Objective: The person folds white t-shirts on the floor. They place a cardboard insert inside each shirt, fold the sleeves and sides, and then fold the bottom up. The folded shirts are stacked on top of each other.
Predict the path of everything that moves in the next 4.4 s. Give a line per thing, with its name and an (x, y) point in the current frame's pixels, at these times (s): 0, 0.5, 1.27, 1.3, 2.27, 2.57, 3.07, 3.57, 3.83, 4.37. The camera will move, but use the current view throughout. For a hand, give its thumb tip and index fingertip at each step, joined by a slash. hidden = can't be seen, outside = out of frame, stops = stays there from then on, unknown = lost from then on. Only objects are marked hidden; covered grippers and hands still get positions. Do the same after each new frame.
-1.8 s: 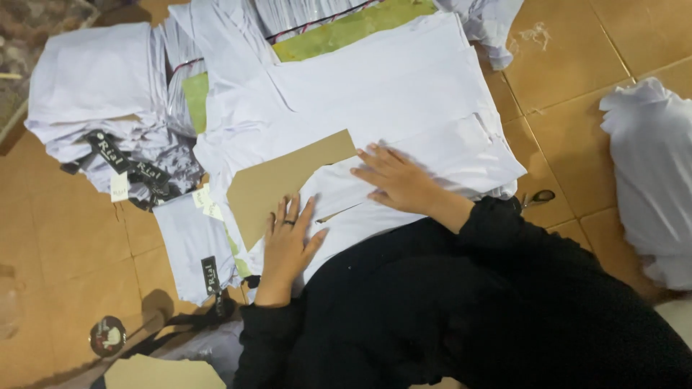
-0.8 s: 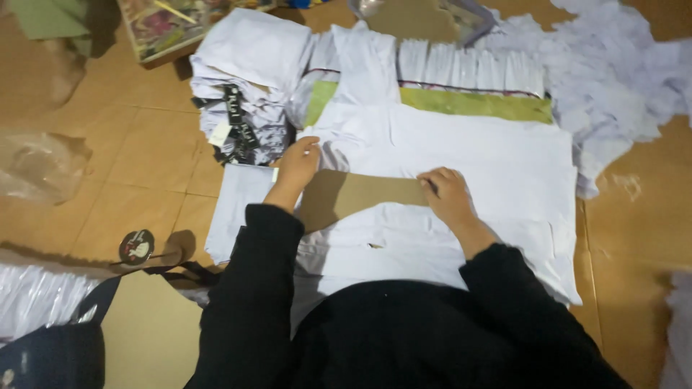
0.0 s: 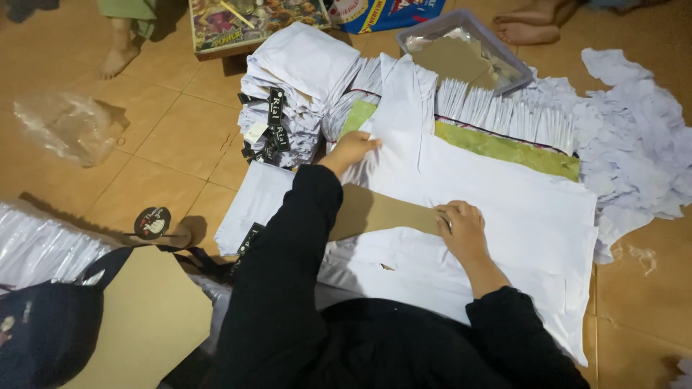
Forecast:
white long-sleeved shirt: (443, 205) (431, 235) (431, 251) (431, 252) (423, 250) (414, 242) (424, 265) (434, 281) (441, 274) (445, 278)
left hand: (381, 144)/(372, 144) (348, 230)/(343, 232) (339, 236)/(338, 239) (339, 235)/(337, 238) (341, 238)/(337, 242) (343, 239)/(334, 245) (340, 241)/(347, 239) (339, 247)/(347, 243) (351, 249)/(356, 239) (346, 247)/(346, 236)
right hand: (438, 218)/(439, 208) (445, 227)/(438, 211) (615, 311)/(603, 292) (615, 303)/(607, 288) (399, 180)/(404, 175) (401, 160)/(401, 158) (578, 318)/(584, 249) (675, 356)/(658, 357) (567, 298)/(580, 298) (486, 279)/(512, 255)

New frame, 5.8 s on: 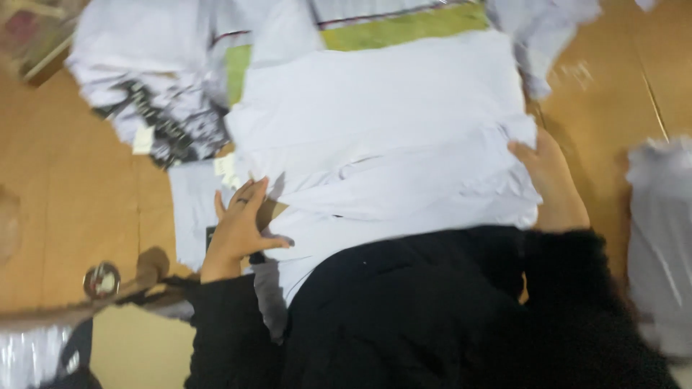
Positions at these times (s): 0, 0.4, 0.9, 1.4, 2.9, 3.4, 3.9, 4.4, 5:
white long-sleeved shirt: (389, 184) (384, 190) (443, 160) (364, 168) (387, 172) (390, 169) (389, 170) (386, 174) (385, 177)
brown cardboard insert: (272, 211) (267, 207) (335, 181) (335, 180) hidden hidden hidden hidden hidden
left hand: (291, 246)/(266, 180) (282, 226)/(259, 174) (341, 195)/(331, 149) (334, 195)/(315, 146) (315, 137)/(311, 133) (331, 144)/(318, 110) (352, 154)/(325, 127) (365, 163)/(340, 124) (354, 211)/(339, 169)
right hand: (507, 142)/(513, 129) (500, 144)/(488, 127) (602, 100)/(591, 100) (396, 135)/(412, 109) (432, 104)/(430, 103) (432, 110)/(429, 104) (436, 108)/(433, 95) (412, 200)/(406, 167) (452, 163)/(467, 137)

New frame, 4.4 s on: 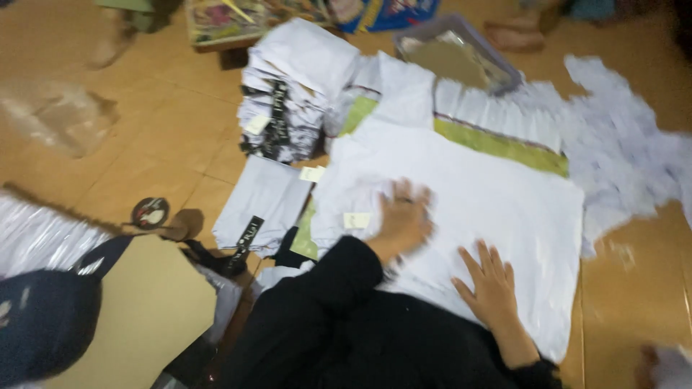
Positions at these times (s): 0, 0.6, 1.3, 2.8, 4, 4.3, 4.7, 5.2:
white long-sleeved shirt: (443, 246) (445, 247) (461, 245) (448, 243) (247, 193) (263, 207) stops
left hand: (432, 227)/(425, 189) (409, 261)/(410, 221) (433, 307)/(449, 304) (377, 214)/(369, 198) (226, 220)/(219, 217) (241, 227)/(235, 226) (244, 227)/(210, 246) (232, 217)/(205, 211)
right hand: (454, 280)/(461, 250) (505, 264)/(526, 249) (494, 268)/(494, 272) (495, 278)/(497, 262) (476, 228)/(449, 225) (473, 231)/(448, 226) (465, 235)/(446, 225) (468, 232)/(445, 222)

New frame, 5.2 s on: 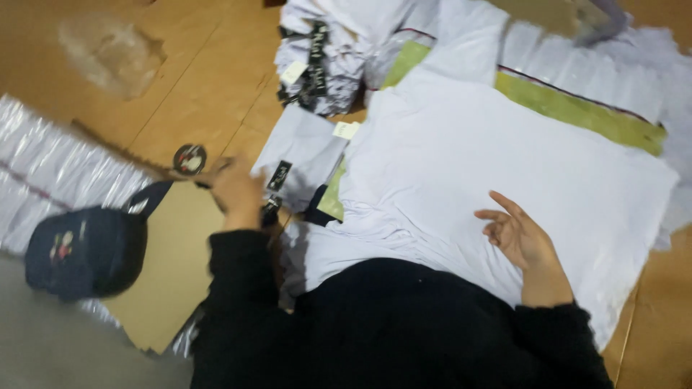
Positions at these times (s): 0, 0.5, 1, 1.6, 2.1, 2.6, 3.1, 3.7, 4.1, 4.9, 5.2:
white long-sleeved shirt: (492, 184) (492, 184) (492, 184) (492, 184) (492, 184) (492, 184) (492, 184) (525, 189) (511, 189) (507, 193) (506, 190)
brown cardboard insert: (173, 265) (183, 220) (198, 241) (157, 244) (191, 142) (479, 180) (441, 162) (428, 148) stops
left hand: (266, 168)/(240, 159) (204, 193)/(178, 196) (192, 195)/(177, 209) (127, 190)/(129, 199) (242, 189)/(235, 193) (383, 150)/(395, 154) (342, 177)/(338, 180) (353, 203)/(356, 206) (353, 210)/(346, 202) (352, 244)/(339, 241) (333, 243)/(319, 247)
right hand: (519, 206)/(494, 193) (519, 207)/(495, 195) (520, 208)/(496, 198) (516, 209)/(494, 199) (499, 215)/(497, 197) (483, 275)/(516, 242) (461, 221)/(443, 202) (438, 208)/(428, 189) (425, 211)/(428, 187) stops

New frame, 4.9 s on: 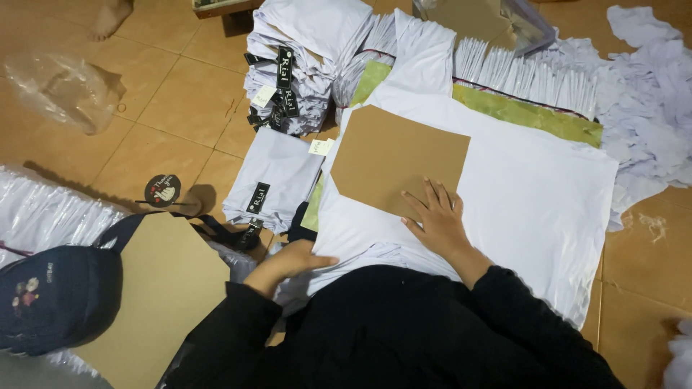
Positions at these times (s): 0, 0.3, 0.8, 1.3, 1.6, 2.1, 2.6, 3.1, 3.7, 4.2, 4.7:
white long-sleeved shirt: (476, 194) (475, 192) (477, 197) (480, 203) (479, 199) (476, 208) (463, 215) (453, 214) (474, 235) (466, 237) (463, 231)
brown cardboard insert: (402, 162) (401, 162) (400, 165) (404, 168) (402, 168) (437, 160) (437, 160) (437, 160) (436, 202) (432, 201) (434, 196)
left hand: (337, 260)/(324, 258) (318, 261)/(305, 267) (303, 271)/(290, 280) (268, 284)/(273, 280) (282, 274)/(288, 271) (371, 129)/(381, 114) (386, 212)/(409, 195) (376, 204)/(400, 182) (379, 255)/(398, 230) (329, 190)/(328, 178) (336, 194)/(330, 196)
right hand: (404, 218)/(403, 195) (402, 223)/(404, 197) (394, 257)/(397, 217) (416, 246)/(404, 221) (423, 246)/(409, 224) (581, 287)/(575, 268) (592, 258)/(588, 265) (597, 247)/(593, 253) (593, 279)/(606, 273) (458, 205)/(463, 198) (474, 195)/(475, 190)

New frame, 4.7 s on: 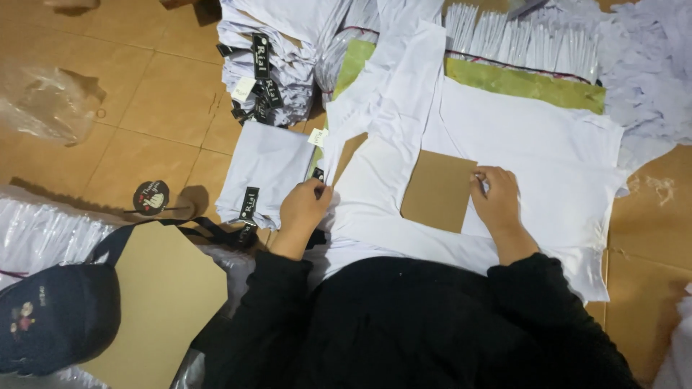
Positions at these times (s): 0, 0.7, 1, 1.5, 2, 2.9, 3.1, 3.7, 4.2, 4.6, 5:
white long-sleeved shirt: (465, 216) (467, 223) (472, 204) (466, 204) (481, 223) (461, 211) (467, 208) (461, 203) (459, 207) (457, 204) (466, 209)
brown cardboard insert: (430, 189) (428, 187) (430, 180) (397, 165) stops
left hand: (330, 191)/(324, 192) (343, 192)/(331, 178) (377, 212)/(369, 168) (361, 198)/(354, 157) (353, 193)/(353, 180) (345, 206)/(351, 203) (339, 200)/(347, 203) (397, 226)/(403, 199) (377, 140)/(380, 123) (386, 95)/(370, 90) (397, 93)/(388, 95)
right hand: (474, 179)/(475, 173) (466, 185)/(463, 182) (422, 192)/(416, 185) (417, 101)/(406, 101) (616, 79)/(628, 64) (574, 241)/(568, 224) (530, 247)/(537, 220) (469, 189)/(474, 167) (449, 165)/(445, 154) (448, 167)/(443, 160) (445, 168)/(448, 147)

